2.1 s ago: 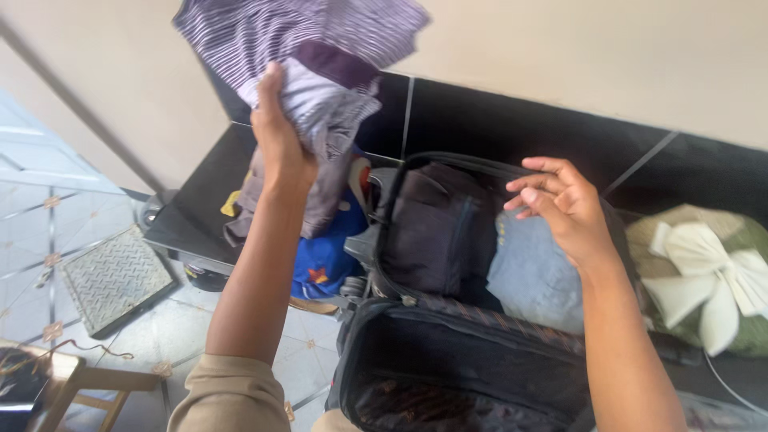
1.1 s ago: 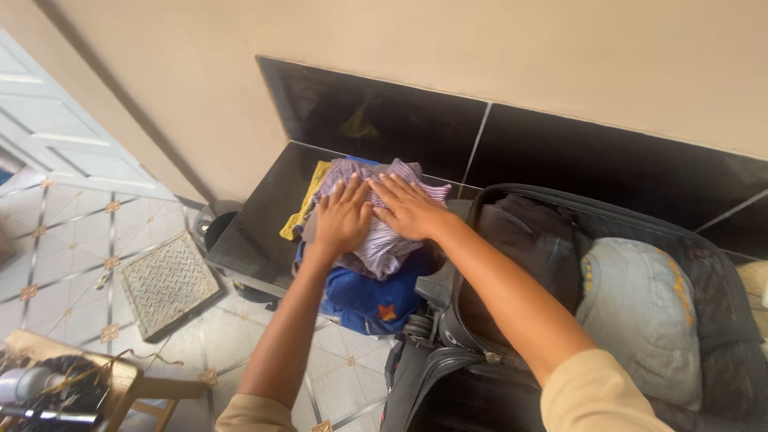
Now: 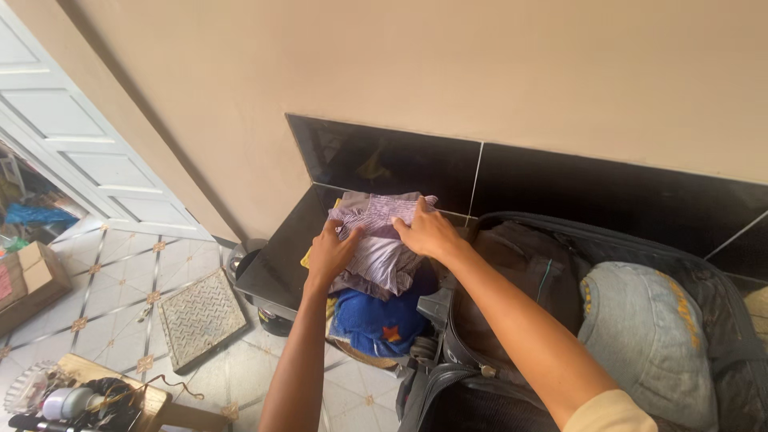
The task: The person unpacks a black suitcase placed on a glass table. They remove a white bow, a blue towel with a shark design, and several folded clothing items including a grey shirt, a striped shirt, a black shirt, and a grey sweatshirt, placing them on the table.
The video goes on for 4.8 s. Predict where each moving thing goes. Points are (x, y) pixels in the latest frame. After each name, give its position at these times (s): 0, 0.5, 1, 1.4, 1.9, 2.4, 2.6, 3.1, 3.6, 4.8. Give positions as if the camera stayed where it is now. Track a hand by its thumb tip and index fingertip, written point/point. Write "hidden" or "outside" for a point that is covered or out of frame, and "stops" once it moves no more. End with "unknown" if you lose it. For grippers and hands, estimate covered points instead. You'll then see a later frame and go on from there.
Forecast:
purple striped shirt: (378, 230) (374, 220) (381, 229) (359, 225) stops
dark grey garment with teal stripe: (522, 278) (522, 278) (522, 278) (522, 278) (522, 278) (522, 278) (523, 283) (530, 277) (549, 287) (537, 252)
left hand: (364, 231)/(339, 222) (359, 216)/(345, 187) (396, 231)/(355, 198) (514, 261)/(498, 217) (580, 285)/(569, 257) (502, 283)/(506, 235) (508, 279)/(515, 250) (524, 290)/(508, 232) (537, 298)/(526, 240) (515, 223)/(495, 234)
right hand: (398, 226)/(424, 203) (382, 227)/(393, 183) (416, 233)/(408, 213) (616, 221)/(604, 208) (624, 293)/(632, 262) (556, 291)/(556, 227) (523, 307)/(524, 233) (536, 306)/(544, 241) (538, 309)/(545, 270) (541, 276)/(545, 241)

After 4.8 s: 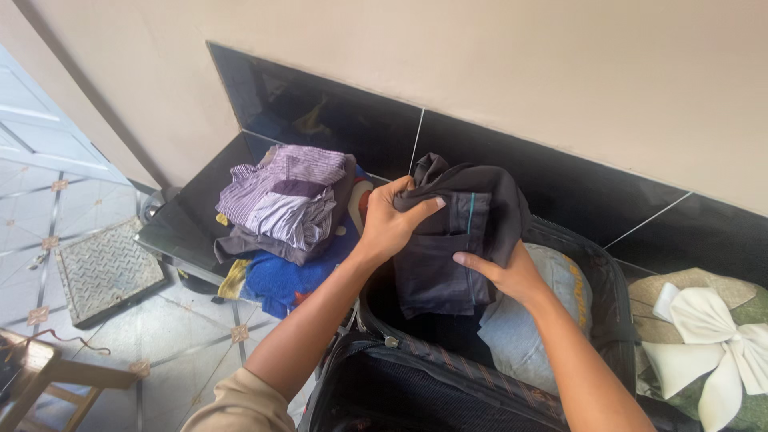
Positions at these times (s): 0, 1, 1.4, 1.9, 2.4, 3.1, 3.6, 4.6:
dark grey garment with teal stripe: (456, 234) (438, 188) (330, 112) (302, 167) (328, 176) (308, 169) (295, 177) (295, 177)
left hand: (439, 203)/(418, 213) (392, 214)/(384, 158) (274, 113)/(270, 95) (298, 172)/(269, 116) (312, 193)/(317, 157) (346, 199)/(343, 171) (469, 269)/(478, 245) (446, 308)/(494, 246)
right hand: (459, 259)/(471, 224) (433, 223)/(448, 182) (331, 146)/(351, 117) (307, 173)/(314, 133) (318, 196)/(335, 166) (493, 239)/(491, 221) (513, 258)/(523, 251) (493, 288)/(500, 249)

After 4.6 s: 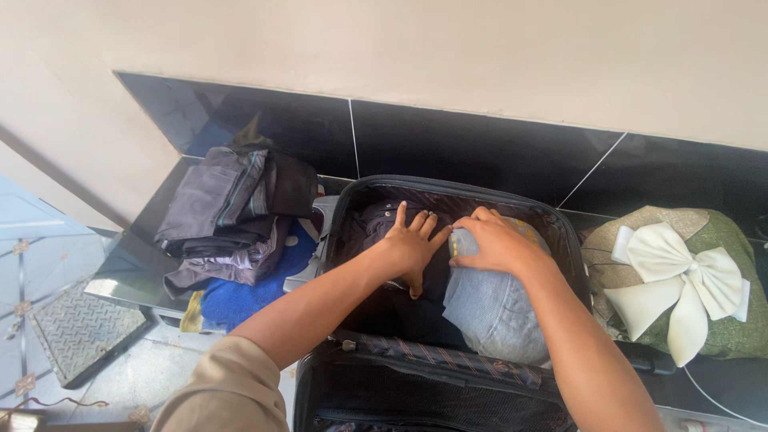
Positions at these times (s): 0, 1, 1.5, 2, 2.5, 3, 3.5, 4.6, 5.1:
black buttoned shirt: (396, 246) (437, 188) (443, 207) (375, 193) (281, 214) (220, 201) (205, 190) (248, 200) (244, 195)
left hand: (413, 298)/(450, 224) (385, 161)/(398, 161) (427, 212)/(427, 179) (365, 164)/(401, 146) (273, 206)/(280, 166) (195, 211)/(205, 173) (169, 178)/(184, 148) (250, 207)/(239, 168) (244, 191)/(232, 158)
right hand: (454, 267)/(456, 226) (467, 205)/(468, 187) (449, 217)/(463, 181) (378, 260)/(390, 188) (279, 238)/(258, 177) (119, 385)/(53, 329) (234, 182)/(249, 135) (263, 202)/(267, 170) (244, 201)/(250, 163)

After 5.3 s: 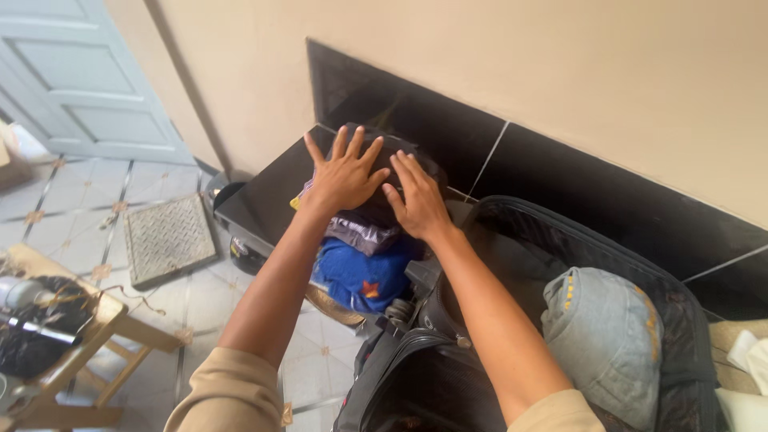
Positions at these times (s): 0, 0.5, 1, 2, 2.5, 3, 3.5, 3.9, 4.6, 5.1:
black buttoned shirt: (378, 174) (360, 172) stops
grey sweatshirt with yellow lettering: (602, 346) (602, 346) (602, 338) (626, 330) (612, 315) (605, 312) (596, 317) (612, 319) (625, 293) (603, 300)
left hand: (386, 170)/(379, 138) (469, 202)/(463, 160) (607, 303)/(579, 259) (598, 306)/(622, 265) (622, 271)/(617, 242) (617, 278)/(603, 253) (611, 272)/(596, 248) (603, 224)/(593, 246) (594, 230)/(579, 224) (603, 280)/(618, 228)
right hand: (385, 185)/(395, 155) (524, 209)/(528, 198) (620, 290)/(629, 296) (702, 263)/(689, 273) (618, 274)/(637, 253) (646, 264)/(649, 256) (634, 275)/(640, 283) (626, 286)/(634, 268) (648, 267)/(674, 270) (649, 286)/(656, 231)

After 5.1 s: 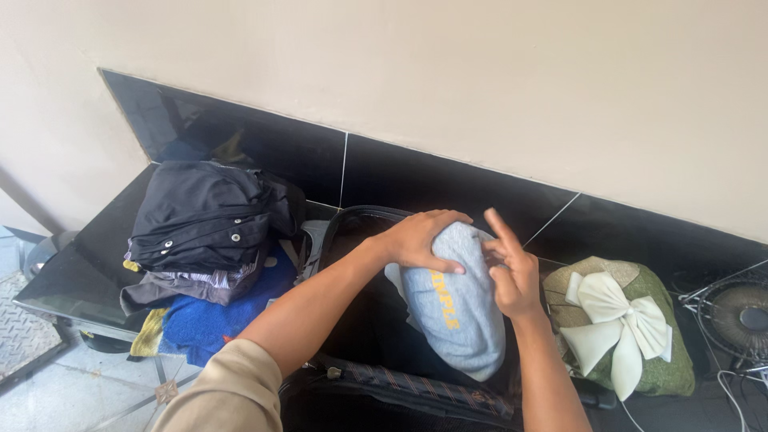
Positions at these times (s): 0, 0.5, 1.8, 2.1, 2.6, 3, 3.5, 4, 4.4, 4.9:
grey sweatshirt with yellow lettering: (454, 300) (451, 303) (501, 317) (463, 307) (458, 299) (456, 298) (457, 308) (462, 315) (459, 313) (436, 312)
left hand: (459, 276)/(467, 222) (447, 258)/(459, 230) (464, 315)/(448, 259) (455, 267)/(427, 247) (439, 281)/(443, 238) (432, 257)/(398, 241) (446, 270)/(440, 245) (424, 313)/(436, 278) (425, 239)/(425, 269) (419, 287)/(434, 269)
right hand: (495, 272)/(491, 221) (460, 293)/(483, 238) (490, 283)/(470, 254) (476, 258)/(465, 237) (463, 281)/(473, 244) (478, 271)/(482, 250) (497, 280)/(498, 267) (495, 285)/(499, 270) (493, 296)/(499, 288) (450, 287)/(466, 270)

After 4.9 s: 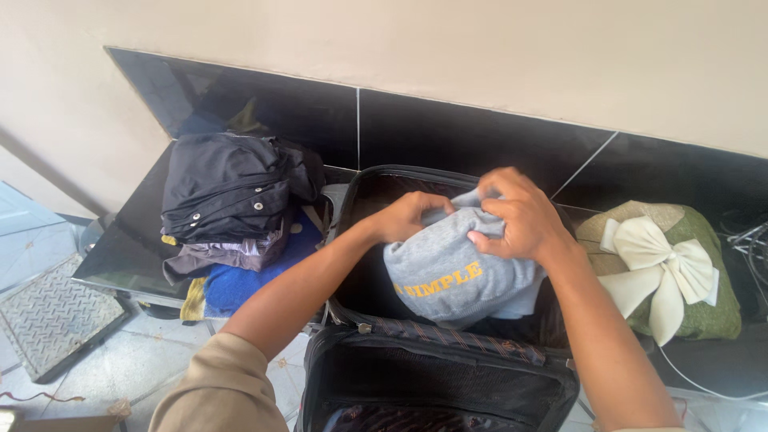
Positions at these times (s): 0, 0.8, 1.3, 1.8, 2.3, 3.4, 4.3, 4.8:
grey sweatshirt with yellow lettering: (462, 264) (486, 281) (482, 281) (514, 266) (511, 198) (269, 110) (264, 130) (254, 119)
left hand: (443, 242)/(457, 222) (492, 270)/(486, 199) (463, 285)/(425, 252) (439, 197)/(459, 173) (398, 191)/(445, 194) (194, 103)/(220, 105) (214, 177)/(207, 161) (132, 174)/(137, 153)
right hand: (474, 238)/(490, 219) (485, 238)/(500, 233) (519, 258)/(506, 230) (557, 267)/(566, 255) (588, 240)/(588, 206) (293, 157)/(334, 98) (272, 173)/(313, 140) (277, 149)/(311, 126)

